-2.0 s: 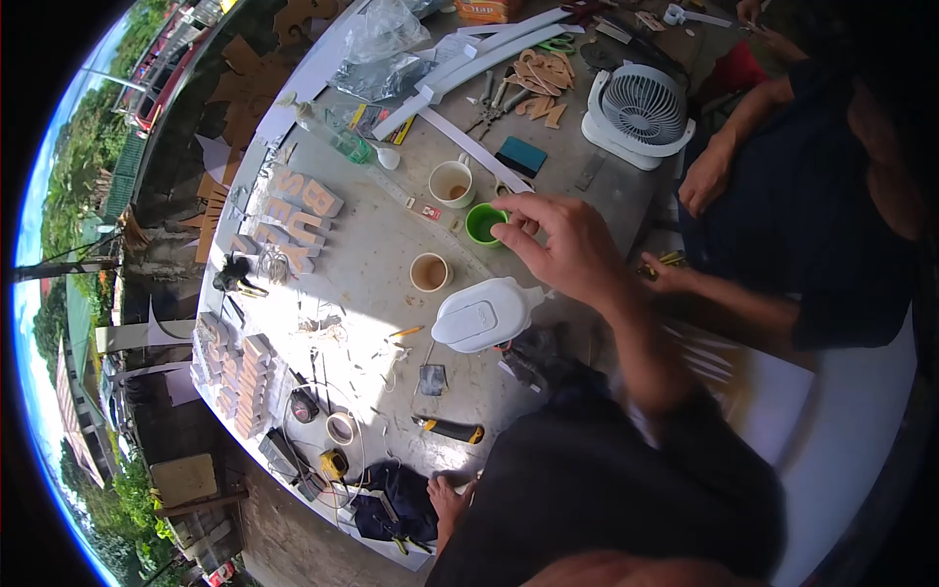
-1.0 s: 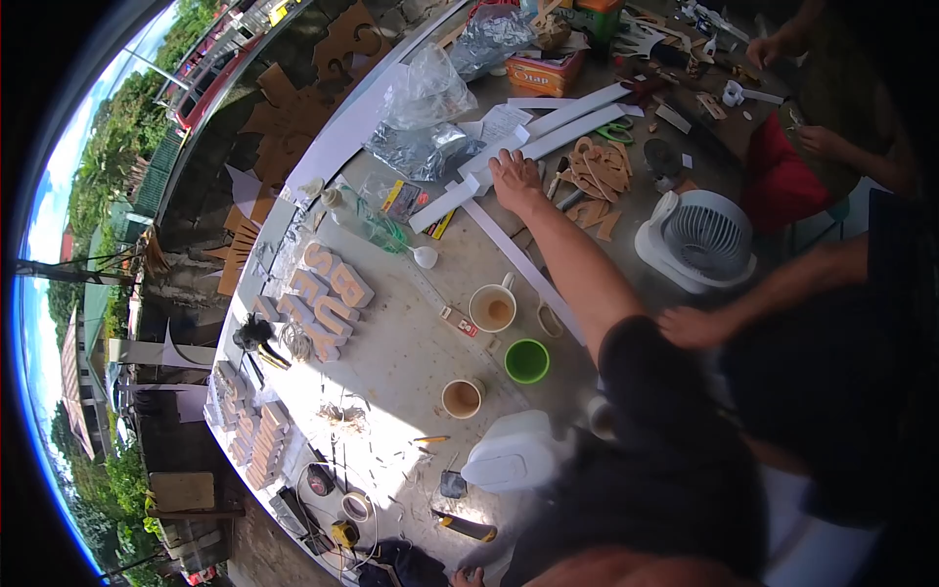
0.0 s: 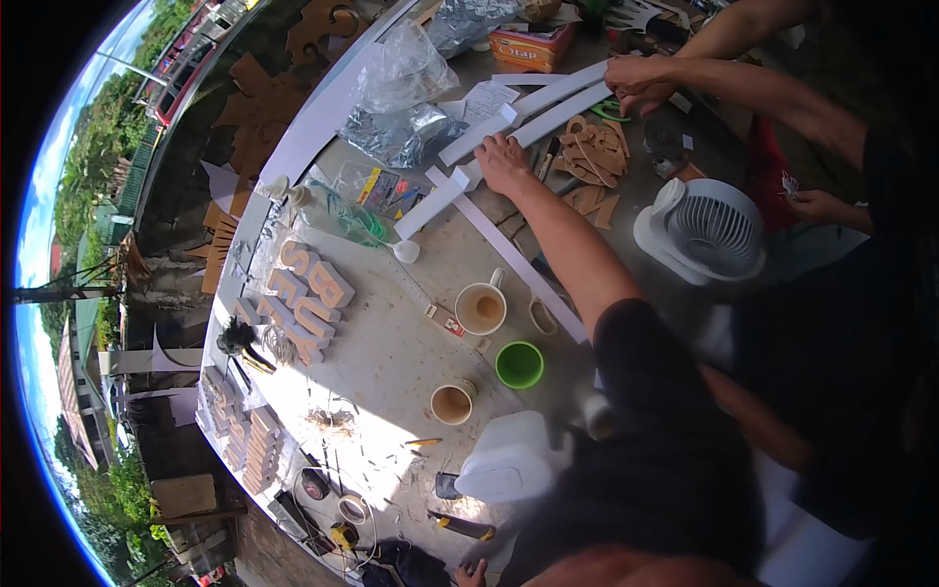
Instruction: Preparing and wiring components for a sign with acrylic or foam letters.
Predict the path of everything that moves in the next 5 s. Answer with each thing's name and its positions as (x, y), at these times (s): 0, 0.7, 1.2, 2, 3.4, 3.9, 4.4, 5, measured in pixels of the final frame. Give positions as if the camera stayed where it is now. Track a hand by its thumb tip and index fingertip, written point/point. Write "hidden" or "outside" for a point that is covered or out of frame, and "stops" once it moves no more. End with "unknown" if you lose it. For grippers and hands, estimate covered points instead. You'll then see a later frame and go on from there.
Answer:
left hand: (489, 558)/(471, 555) (478, 550)/(467, 549) (480, 555)/(476, 555) (492, 566)/(474, 556) (487, 563)/(466, 545) (465, 544)/(460, 534) (465, 530)/(463, 529) (472, 530)/(462, 528)
right hand: (484, 163)/(482, 154) (482, 203)/(486, 184) outside/(620, 585) unknown

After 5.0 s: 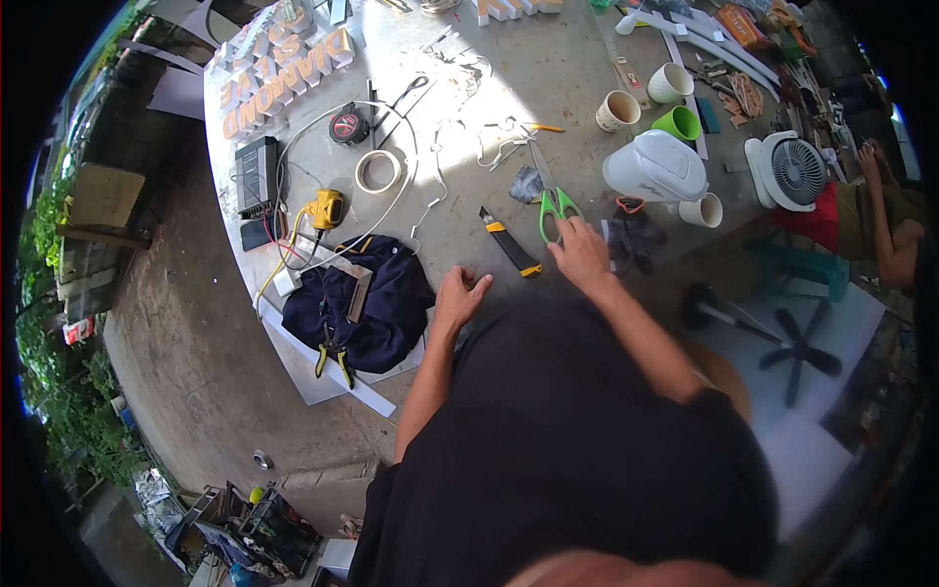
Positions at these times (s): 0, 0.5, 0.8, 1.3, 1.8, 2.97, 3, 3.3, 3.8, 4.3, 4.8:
yellow-handled wire stripper pliers: (332, 352) (332, 352) (332, 352) (332, 352) (332, 352) (337, 339) (335, 336) (325, 354) (333, 366) (397, 349) (453, 322)
right hand: (552, 245)/(561, 227) (563, 218)/(570, 198) (574, 213)/(581, 192) (560, 246)/(560, 222) (564, 264)/(558, 233) (580, 252)/(580, 235) (577, 254)/(578, 237) (550, 277)/(551, 258) (486, 294)/(480, 271) (458, 389)/(419, 296) (494, 321)/(480, 278)

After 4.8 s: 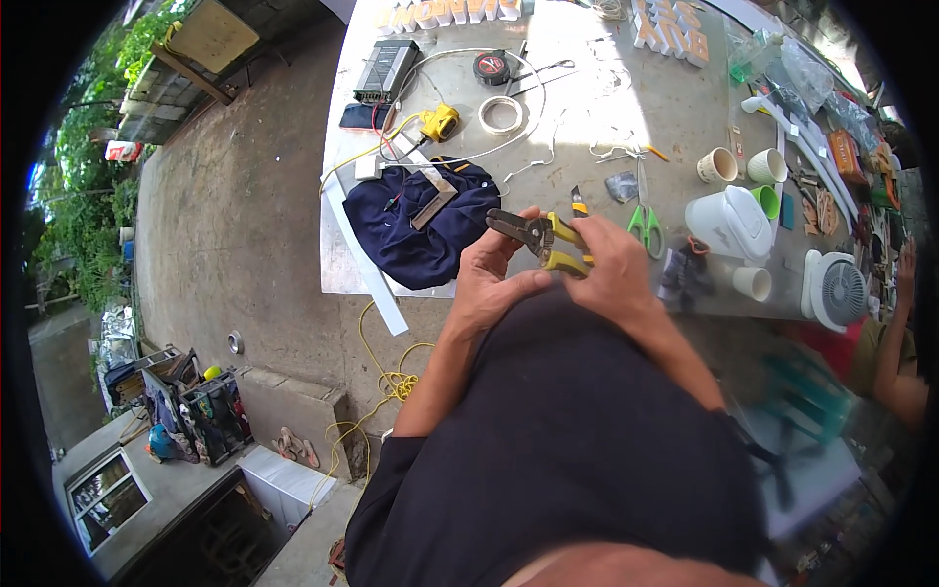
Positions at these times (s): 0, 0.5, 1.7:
yellow-handled wire stripper pliers: (541, 238) (558, 241) (580, 254)
left hand: (552, 282)/(533, 209) (552, 260)/(542, 223) (577, 262)/(563, 236)
right hand: (564, 267)/(573, 220) (579, 274)/(588, 220) (598, 286)/(594, 242)

